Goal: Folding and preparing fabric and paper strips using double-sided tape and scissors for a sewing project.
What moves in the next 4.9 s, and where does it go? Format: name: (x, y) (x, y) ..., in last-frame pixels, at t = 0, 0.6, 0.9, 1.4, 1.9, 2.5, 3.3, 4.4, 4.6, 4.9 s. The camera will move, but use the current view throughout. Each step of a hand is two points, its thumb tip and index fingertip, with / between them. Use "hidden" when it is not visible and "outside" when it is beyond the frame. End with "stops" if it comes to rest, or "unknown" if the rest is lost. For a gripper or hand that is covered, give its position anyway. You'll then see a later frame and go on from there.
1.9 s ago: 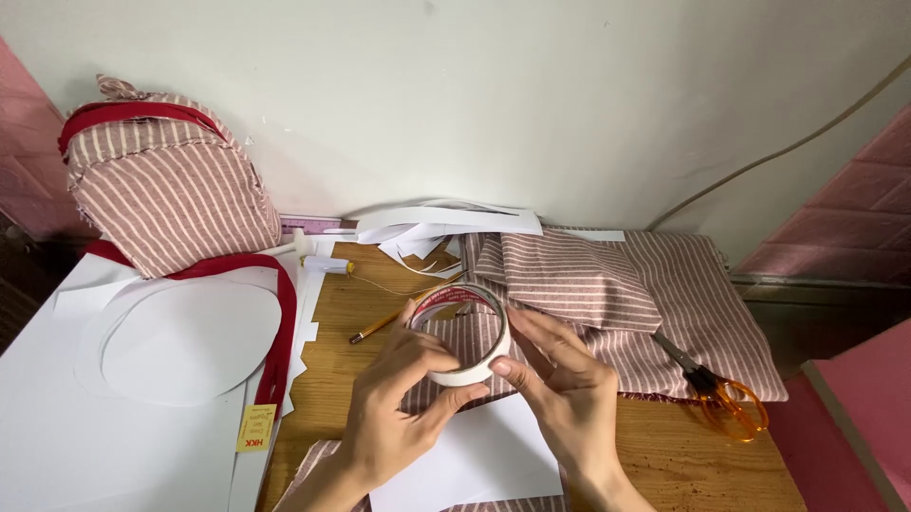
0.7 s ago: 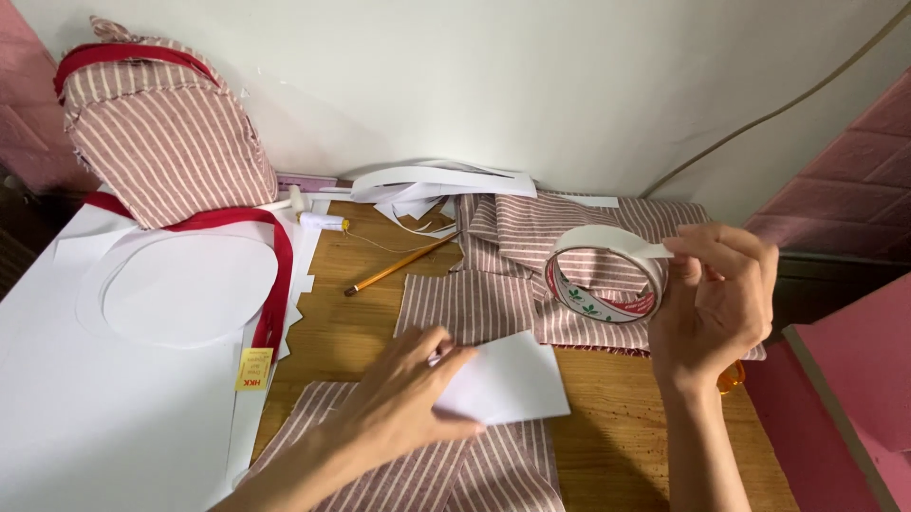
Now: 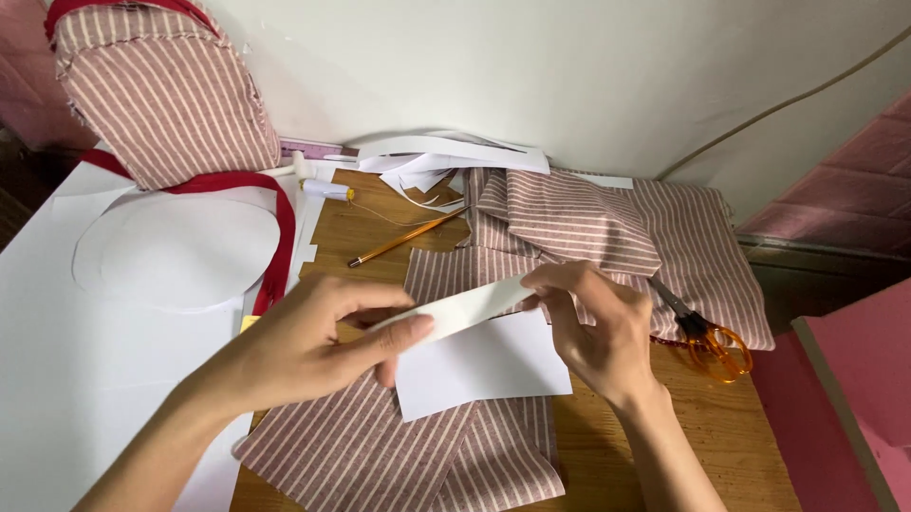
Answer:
roll of double-sided tape: (382, 327) (344, 335) (361, 340) (345, 349) (294, 241) (354, 275) (224, 242) (186, 343) stops
strip of white tape: (470, 306) (461, 318) (466, 329) (467, 326) (479, 278) (529, 301) (615, 340) (562, 354) (612, 392) (544, 456)
left hand: (432, 329)/(383, 362) (397, 320)/(347, 349) (393, 312)/(351, 358) (377, 351)/(349, 369) (316, 290)/(364, 265) (410, 302)/(452, 298) (366, 391)/(390, 342) (489, 439)/(497, 423) (530, 428)/(530, 485) outside/(371, 479)
right hand: (549, 285)/(534, 280) (522, 308)/(531, 287) (537, 317)/(539, 305) (554, 305)/(559, 289) (595, 298)/(599, 274) (496, 299)/(481, 272) (640, 254)/(629, 260) (608, 347)/(691, 266) (662, 403)/(724, 330) (676, 409)/(673, 371)

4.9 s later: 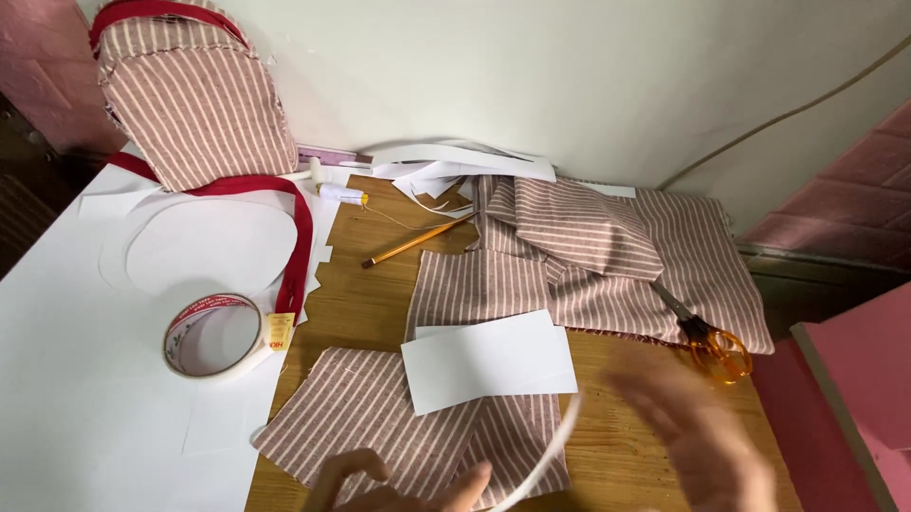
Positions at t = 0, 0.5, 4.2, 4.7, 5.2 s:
strip of white tape: (552, 452) (537, 501) hidden (531, 468) (479, 391)
left hand: (390, 509)/(385, 474) outside/(448, 498) unknown
right hand: (680, 403)/(677, 367) (593, 460)/(593, 451) unknown

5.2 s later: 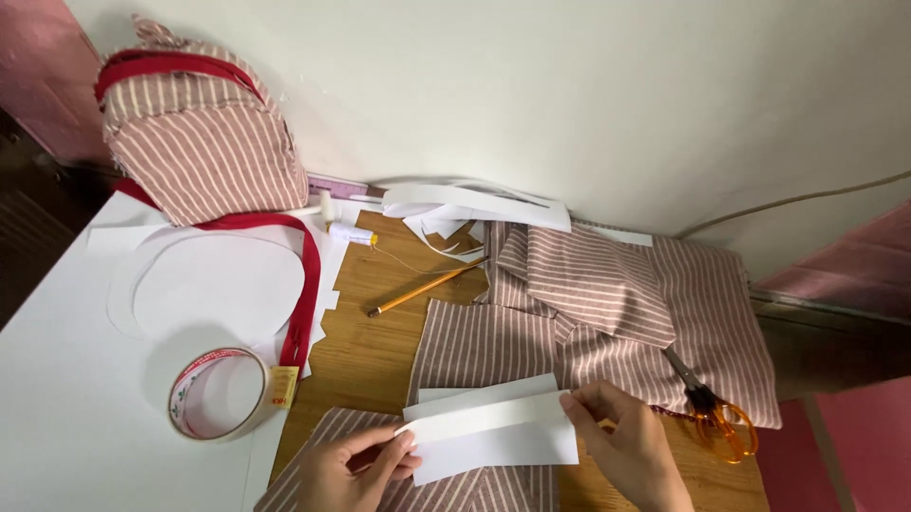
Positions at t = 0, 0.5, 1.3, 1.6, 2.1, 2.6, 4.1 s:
strip of white tape: (487, 417) (495, 426) (507, 430) (513, 421) (575, 435) (596, 425) (568, 405)
white paper rectangle: (491, 434) (491, 434) (491, 434) (491, 434) (492, 426) (492, 429) (556, 427)
left hand: (410, 439)/(411, 430) (416, 451)/(416, 454) (425, 457)/(409, 431) (417, 447)/(415, 445) (440, 477)/(388, 441) (443, 450)/(383, 423) (494, 438)/(508, 353)
right hand: (565, 400)/(565, 416) (578, 408)/(584, 420) (592, 416)/(602, 423) (571, 425)/(599, 413) (631, 427)/(665, 424) (628, 434)/(681, 419) (595, 417)/(663, 398)

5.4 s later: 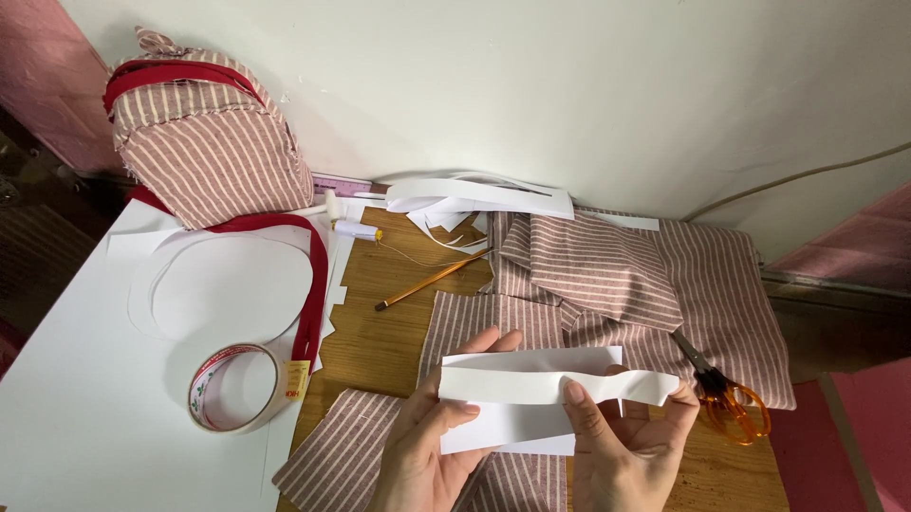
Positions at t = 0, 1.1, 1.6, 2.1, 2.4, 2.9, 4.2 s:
strip of white tape: (555, 387) (557, 387) (558, 388) (559, 391) (556, 387) (547, 384) (524, 390)
white paper rectangle: (528, 401) (529, 404) (531, 405) (531, 409) (530, 405) (514, 398) (509, 411)
left hand: (479, 406)/(494, 336) (489, 422)/(499, 342) (499, 422)/(499, 345) (476, 388)/(506, 349) (470, 385)/(501, 348) (451, 384)/(478, 349) (440, 395)/(468, 361)
right hand: (575, 396)/(649, 380) (574, 395)/(652, 383) (576, 395)/(655, 385) (572, 396)/(656, 387) (597, 392)/(659, 390) (658, 386)/(655, 392) (632, 385)/(630, 393)

